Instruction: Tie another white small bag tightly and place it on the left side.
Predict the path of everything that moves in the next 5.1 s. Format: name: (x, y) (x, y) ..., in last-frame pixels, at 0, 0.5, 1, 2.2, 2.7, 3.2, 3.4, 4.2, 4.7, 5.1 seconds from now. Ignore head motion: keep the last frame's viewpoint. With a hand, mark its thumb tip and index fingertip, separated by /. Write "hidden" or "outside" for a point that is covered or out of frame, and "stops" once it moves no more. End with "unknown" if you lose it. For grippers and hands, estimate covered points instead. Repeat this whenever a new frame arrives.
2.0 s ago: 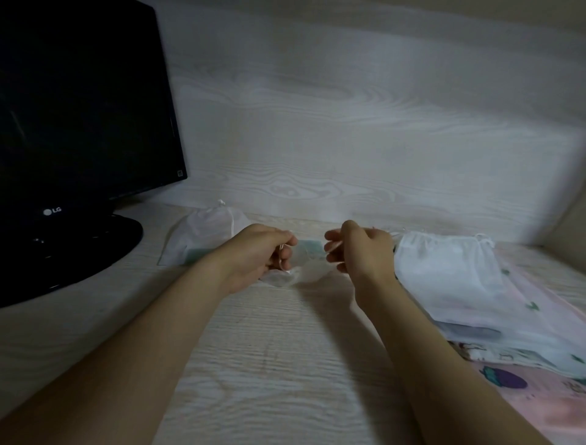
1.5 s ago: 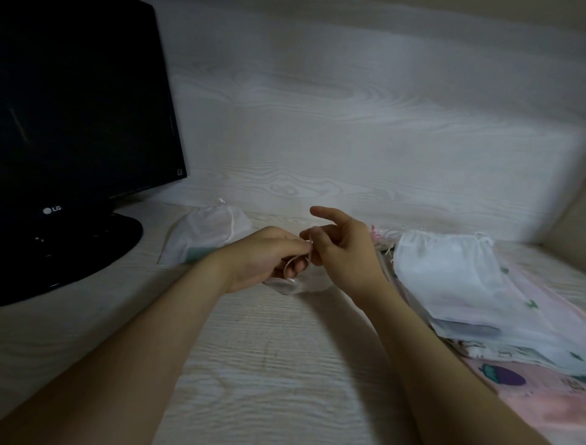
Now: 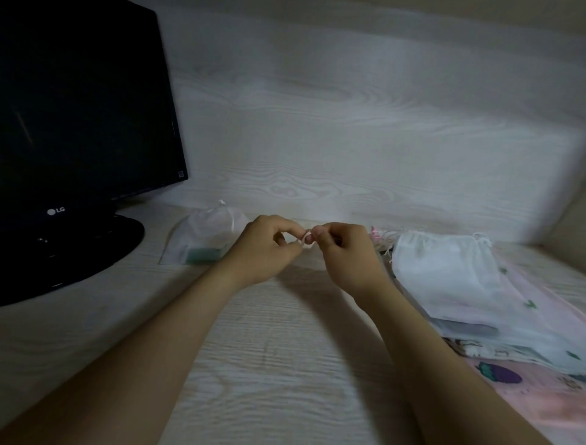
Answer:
small white drawstring bag with green item: (309, 257) (297, 254) (297, 252) (304, 255) (307, 259) (313, 259) (315, 259) (310, 273) stops
left hand: (308, 241)/(315, 242) (265, 202)/(262, 217) (272, 225)/(269, 232) (284, 251)/(289, 261) (299, 247)/(294, 264) (290, 226)/(279, 246) (286, 222)/(280, 238) (291, 214)/(287, 232) (298, 227)/(303, 249) (304, 230)/(299, 248)
right hand: (321, 228)/(309, 242) (313, 228)/(302, 245) (316, 241)/(309, 247) (319, 253)/(311, 255) (313, 238)/(321, 255) (325, 233)/(334, 254) (325, 233)/(330, 249) (304, 242)/(315, 253) (300, 236)/(297, 243) (310, 235)/(307, 248)

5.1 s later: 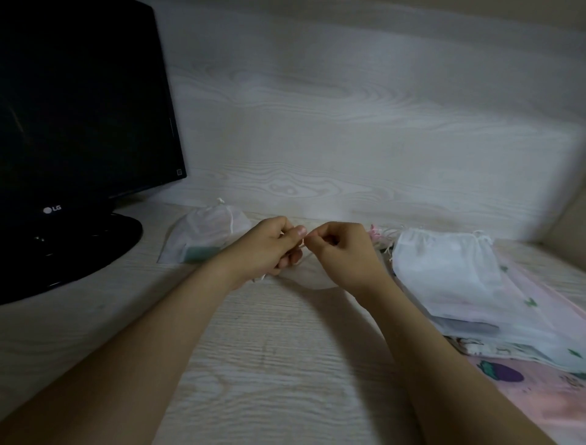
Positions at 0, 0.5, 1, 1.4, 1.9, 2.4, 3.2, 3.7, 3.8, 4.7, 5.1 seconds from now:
small white drawstring bag with green item: (311, 273) (314, 268) (318, 269) (322, 263) (306, 264) (303, 264) (298, 259) (320, 277) (320, 280) stops
left hand: (303, 228)/(298, 246) (303, 250)/(301, 256) (301, 269)/(306, 274) (306, 260)/(307, 267) (296, 240)/(301, 247) (305, 240)/(308, 245) (296, 246)/(294, 217) (295, 240)/(291, 236) (298, 238)/(296, 233) (309, 237)/(307, 227) (293, 217)/(288, 233)
right hand: (309, 233)/(307, 246) (322, 237)/(312, 241) (321, 227)/(316, 225) (325, 219)/(338, 186) (305, 240)/(303, 231) (297, 246)/(298, 241) (307, 245)/(299, 245) (306, 241)/(300, 244) (308, 240)/(300, 244) stops

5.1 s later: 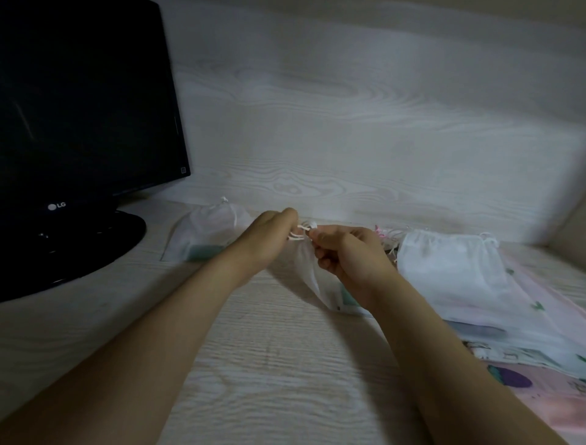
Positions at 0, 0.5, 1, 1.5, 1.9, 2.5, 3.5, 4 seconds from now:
small white drawstring bag with green item: (326, 283) (324, 282) (324, 282) (323, 283) (316, 283) (320, 262) (216, 229) (185, 224)
left hand: (298, 216)/(293, 233) (292, 216)/(298, 226) (291, 212)/(290, 236) (260, 203)/(254, 225) (242, 218)/(250, 210) (290, 238)/(300, 218) (192, 205)/(177, 186) (246, 244)/(216, 204)
right hand: (314, 237)/(308, 241) (318, 238)/(312, 244) (314, 239)/(309, 242) (316, 245)/(313, 241) (323, 253)/(323, 262) (335, 217)/(328, 223) (295, 258)/(283, 242) (294, 261)/(280, 252)

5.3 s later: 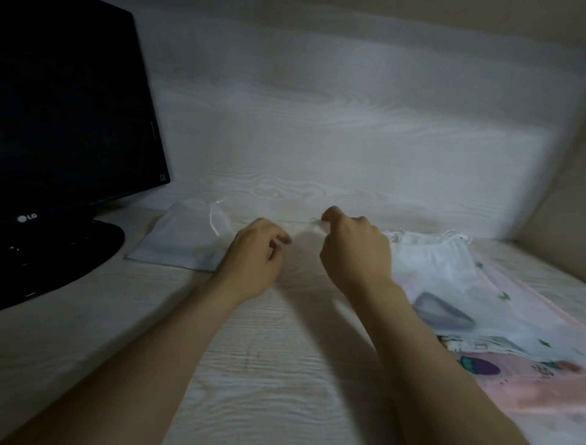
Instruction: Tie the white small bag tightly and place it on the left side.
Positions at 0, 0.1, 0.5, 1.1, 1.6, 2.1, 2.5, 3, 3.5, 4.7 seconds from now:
small white drawstring bag with purple item: (322, 229) (301, 235) (279, 247) (284, 239) (278, 236) (270, 237) (273, 237) (270, 237) (270, 241) (276, 248)
left hand: (275, 250)/(288, 241) (273, 247)/(286, 212) (263, 236)/(268, 231) (267, 238)/(260, 242) (247, 219)/(243, 220) (212, 215)/(227, 224) (233, 203)/(238, 214) (234, 213)/(228, 204) (210, 223)/(210, 211) (236, 253)/(265, 243)
right hand: (344, 238)/(332, 221) (323, 237)/(306, 216) (307, 240)/(288, 239) (315, 222)/(310, 235) (321, 236)/(312, 233) (324, 232)/(324, 245) (320, 214)/(312, 222) (320, 238)/(315, 226) (345, 244)/(340, 233) (304, 246)/(302, 247)

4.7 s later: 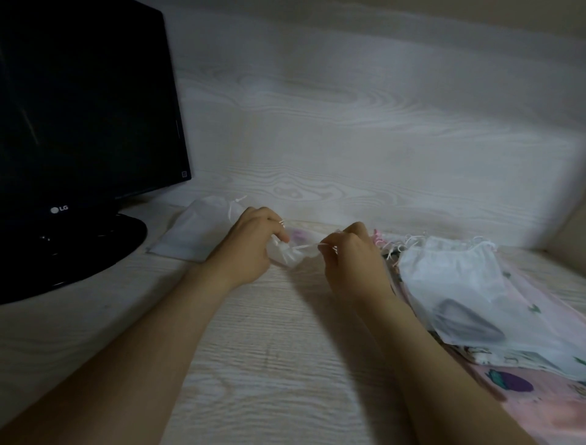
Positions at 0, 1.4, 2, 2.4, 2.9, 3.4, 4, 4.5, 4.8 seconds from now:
small white drawstring bag with purple item: (296, 248) (300, 245) (300, 257) (300, 261) (308, 266) (311, 264) (311, 269) (298, 273) (293, 272)
left hand: (255, 252)/(284, 242) (275, 216)/(280, 220) (301, 235)/(304, 230) (301, 230)/(307, 206) (313, 251)/(318, 209) (310, 243)/(309, 255) (311, 257)/(313, 267) (303, 245)/(305, 259) (303, 241)/(307, 254)
right hand: (324, 247)/(322, 248) (329, 230)/(321, 229) (326, 240)/(312, 240) (326, 229)/(306, 241) (320, 226)/(312, 246) (332, 229)/(324, 240) (333, 226)/(321, 210) (317, 238)/(324, 204) (301, 246)/(304, 231)

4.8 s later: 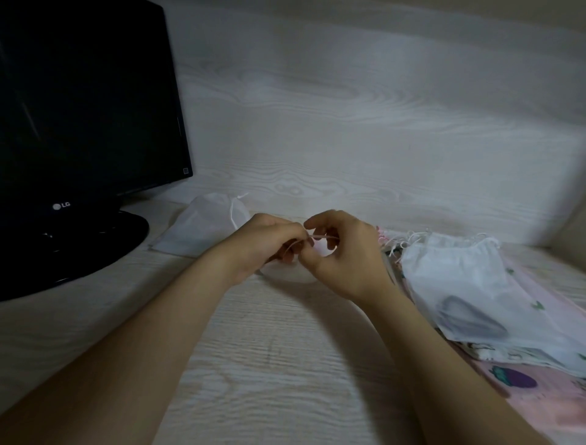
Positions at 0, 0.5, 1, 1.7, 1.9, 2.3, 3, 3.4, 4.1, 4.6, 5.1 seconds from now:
small white drawstring bag with purple item: (295, 268) (297, 265) (301, 255) (299, 251) (299, 253) (300, 252) (305, 251) (306, 253) (308, 254) (311, 256) (310, 261)
left hand: (305, 238)/(309, 250) (299, 248)/(306, 228) (303, 238)/(302, 236) (295, 202)/(301, 222) (293, 191)/(291, 216) (290, 216)/(289, 215) (295, 230)/(290, 228) (286, 233)/(282, 232) (301, 251)/(284, 265) (298, 239)/(293, 252) (299, 215)/(295, 228)
right hand: (304, 243)/(306, 227) (317, 239)/(310, 243) (316, 233)/(304, 241) (325, 227)/(313, 237) (321, 227)/(311, 239) (318, 239)/(306, 241) (316, 245)/(312, 254) (314, 246)/(309, 253) (312, 248)/(314, 260) (318, 243)/(338, 267) (313, 245)/(319, 263)

